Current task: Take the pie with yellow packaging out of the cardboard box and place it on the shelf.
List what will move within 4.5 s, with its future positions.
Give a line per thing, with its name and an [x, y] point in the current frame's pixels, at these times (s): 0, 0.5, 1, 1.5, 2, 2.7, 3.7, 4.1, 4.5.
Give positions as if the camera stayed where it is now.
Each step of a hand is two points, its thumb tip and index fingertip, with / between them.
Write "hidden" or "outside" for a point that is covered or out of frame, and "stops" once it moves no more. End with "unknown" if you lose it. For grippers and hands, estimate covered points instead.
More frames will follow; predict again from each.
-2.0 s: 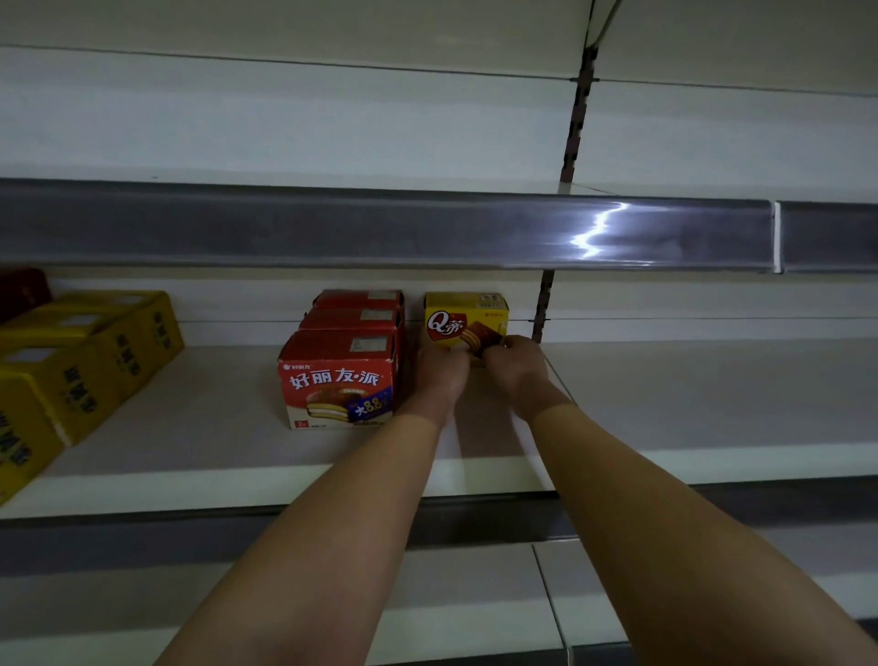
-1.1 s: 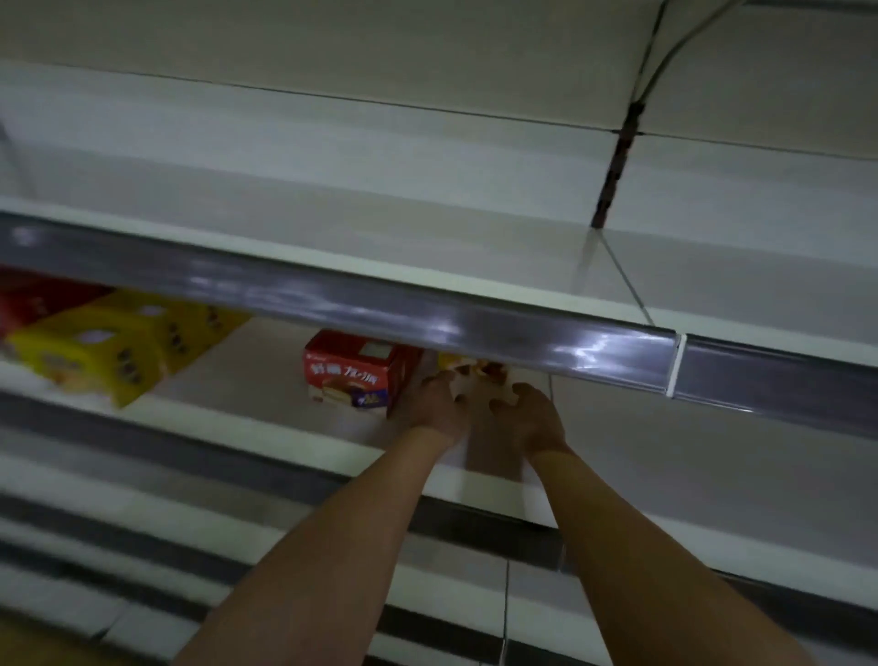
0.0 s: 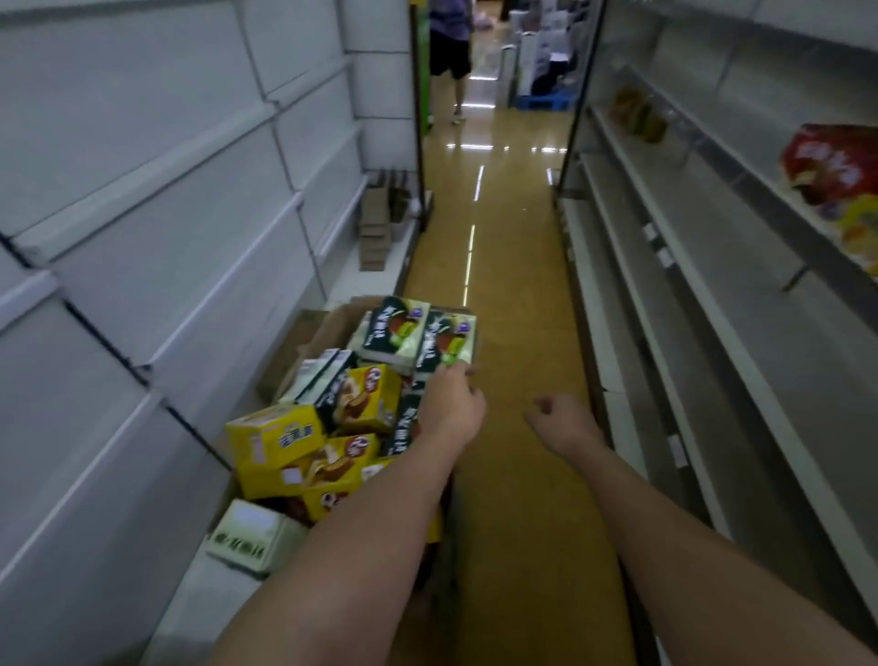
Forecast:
yellow egg-yolk pie box: [391, 481] [397, 501] [402, 460] [363, 423] [351, 411] [425, 429] outside outside outside
yellow egg-yolk pie box: [276, 435] [276, 435] [276, 435] [285, 433] [293, 429] [373, 403] [830, 445] outside outside
left hand: [471, 381]/[469, 366] [341, 450]/[336, 446] [348, 451]/[340, 441] [253, 404]/[212, 417] [274, 426]/[231, 407] [342, 374]/[330, 378] [862, 458]/[817, 443] outside outside
right hand: [520, 409]/[534, 399] [381, 485]/[430, 443] [404, 436]/[430, 435] [374, 389]/[390, 404] [366, 376]/[391, 396] [469, 411]/[442, 420] outside outside outside

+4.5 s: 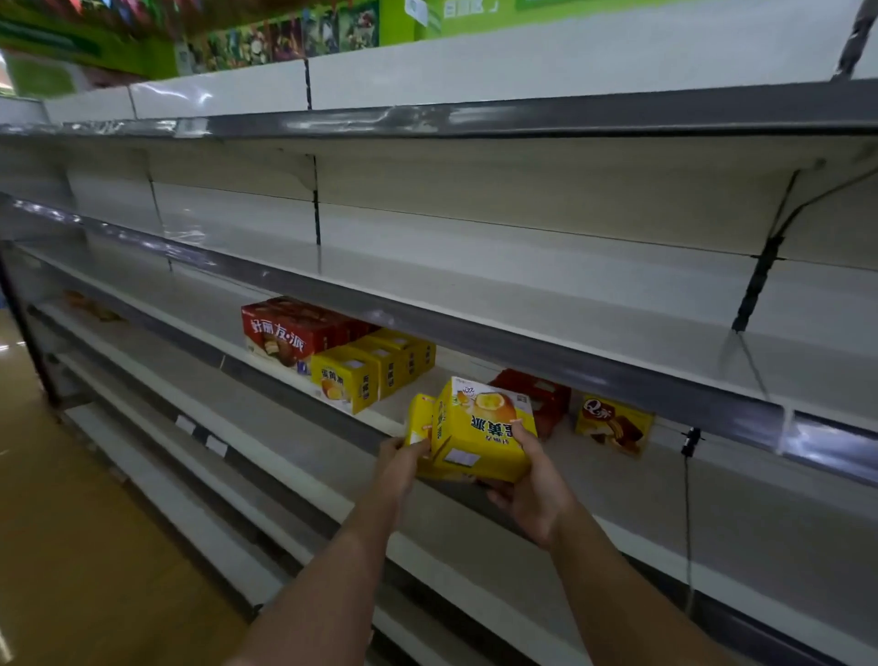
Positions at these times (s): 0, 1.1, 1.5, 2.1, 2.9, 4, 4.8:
yellow egg-yolk pie box: [484, 428] [443, 419] [423, 419] [439, 400] [450, 376] [445, 369] [450, 388]
yellow egg-yolk pie box: [428, 437] [429, 394] [428, 378] [453, 368] [466, 351] hidden [470, 356]
left hand: [430, 441]/[417, 442] [403, 418]/[407, 396] [386, 368]/[409, 386] [410, 411]/[410, 396] [421, 391]/[425, 381] [428, 365]/[404, 356] [428, 391]/[421, 380]
right hand: [507, 426]/[488, 436] [432, 436]/[448, 421] [428, 433]/[438, 420] [443, 410]/[446, 406] [443, 392]/[456, 389] [424, 375]/[453, 383] [445, 399]/[455, 391]

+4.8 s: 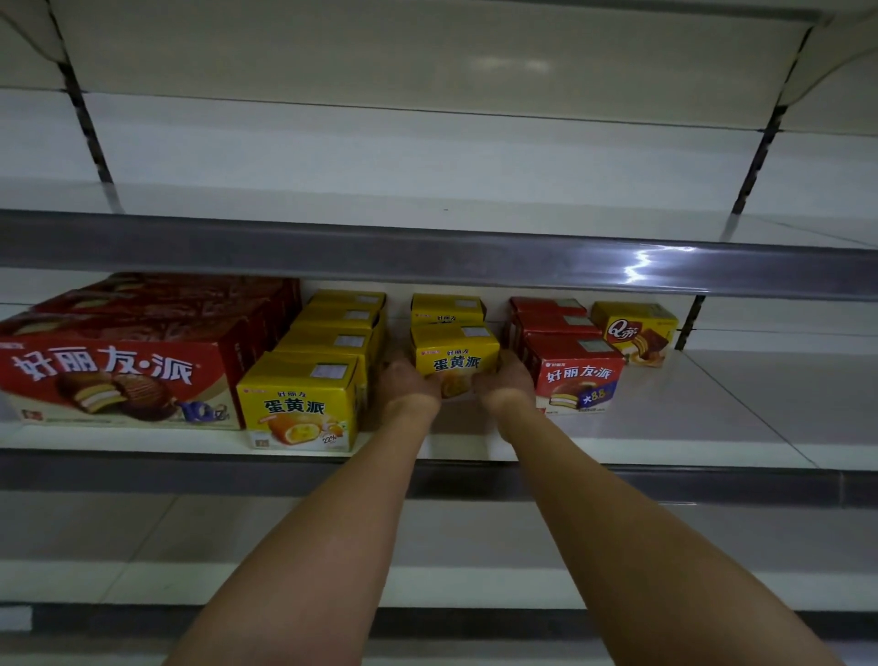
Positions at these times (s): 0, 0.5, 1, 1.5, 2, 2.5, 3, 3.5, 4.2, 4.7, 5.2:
yellow egg-yolk pie box: [456, 358] [444, 342] stops
left hand: [436, 373]/[411, 360] [432, 364]/[410, 348] [421, 371]/[416, 355] [379, 432]/[367, 411] outside unknown
right hand: [478, 374]/[479, 359] [457, 364]/[467, 335] [455, 381]/[461, 366] [442, 410]/[440, 416] outside unknown

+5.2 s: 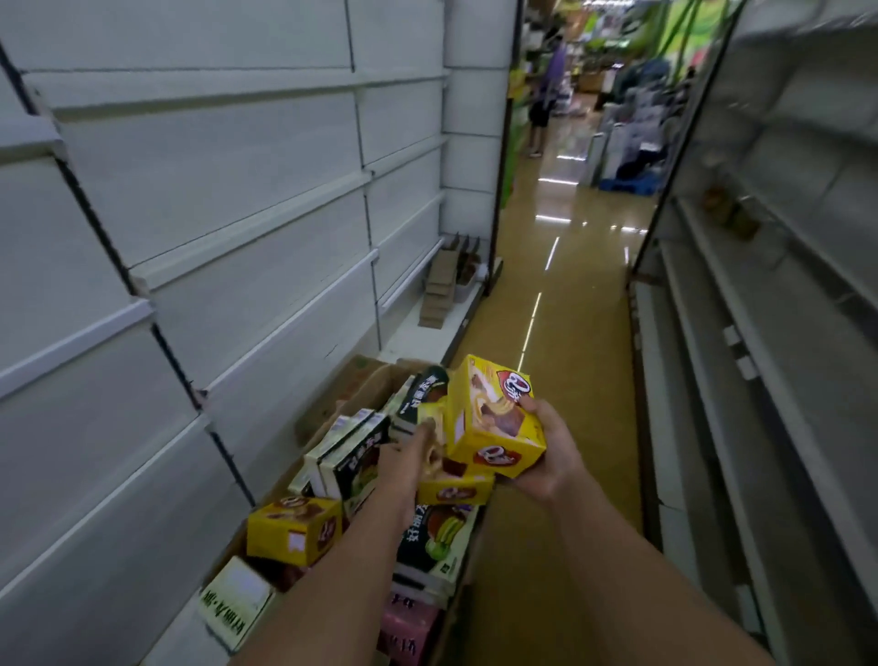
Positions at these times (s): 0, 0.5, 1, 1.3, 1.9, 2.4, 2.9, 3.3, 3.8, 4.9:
yellow Q chocolate pie box: [450, 464] [607, 450] [830, 532] outside outside outside outside outside outside hidden
yellow Q chocolate pie box: [492, 416] [694, 492] outside outside hidden hidden outside outside outside outside
left hand: [442, 411]/[423, 441] [605, 444]/[571, 438] [826, 551]/[796, 524] outside outside outside outside outside outside outside
right hand: [504, 396]/[480, 404] [725, 489]/[677, 480] outside outside unknown

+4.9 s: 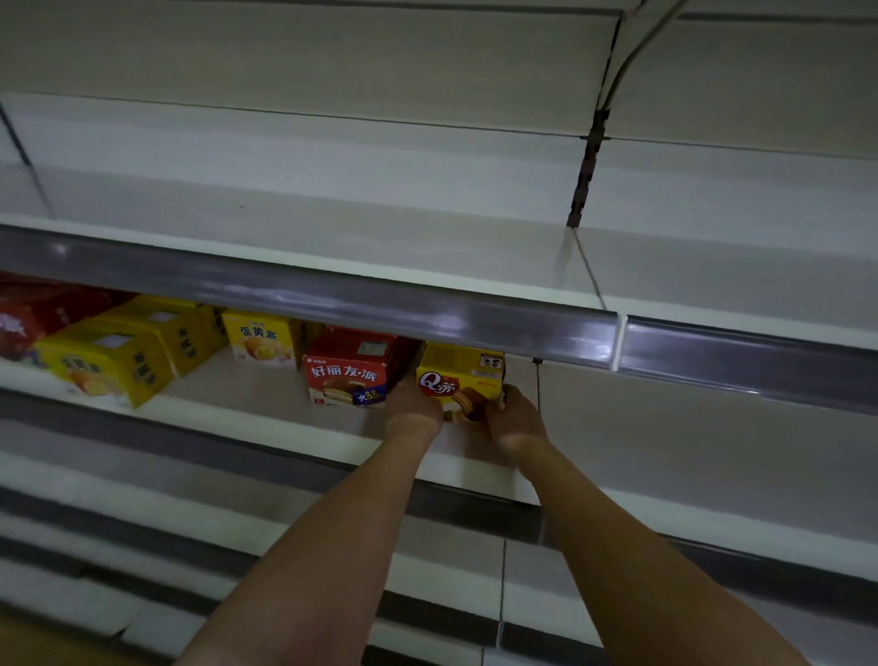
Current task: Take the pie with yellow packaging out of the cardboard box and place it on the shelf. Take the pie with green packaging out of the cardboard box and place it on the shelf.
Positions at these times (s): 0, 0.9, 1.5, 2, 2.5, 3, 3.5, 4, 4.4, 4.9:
left hand: [422, 395]/[417, 382] outside unknown
right hand: [487, 400]/[490, 398] outside/[334, 628] unknown

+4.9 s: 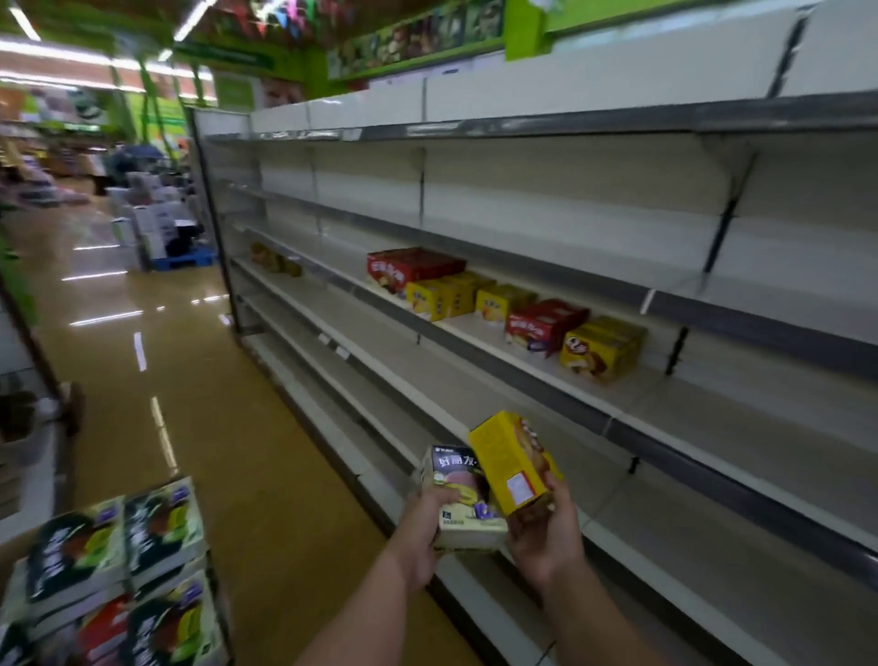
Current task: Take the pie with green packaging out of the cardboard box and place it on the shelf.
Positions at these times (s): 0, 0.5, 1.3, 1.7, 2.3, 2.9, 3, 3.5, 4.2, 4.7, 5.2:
yellow Q chocolate pie box: [516, 463] [610, 453] [732, 398] [717, 395] [586, 357] [577, 370] [579, 370] [572, 367] stops
green matcha pie box: [462, 497] [552, 472] [677, 420] [688, 439] [689, 425] [689, 425] [689, 425] [681, 417] [666, 397] [697, 400] [696, 404]
left hand: [463, 503]/[466, 495] [563, 475]/[526, 449] [670, 401]/[648, 397] [671, 399]/[665, 405] [561, 348]/[561, 345] [551, 360]/[547, 351] [552, 360]/[548, 350] [587, 349]/[583, 349] [655, 377]/[641, 363] [660, 373]/[665, 375] [662, 393]/[638, 367]
right hand: [540, 471]/[511, 470] [623, 458]/[598, 461] [756, 406]/[733, 409] [734, 391]/[741, 411] [592, 353]/[606, 360] [584, 371]/[592, 362] [585, 372]/[595, 366] [687, 383]/[712, 382] [643, 401]/[679, 388] [717, 394]/[716, 413] [686, 405]/[726, 379]

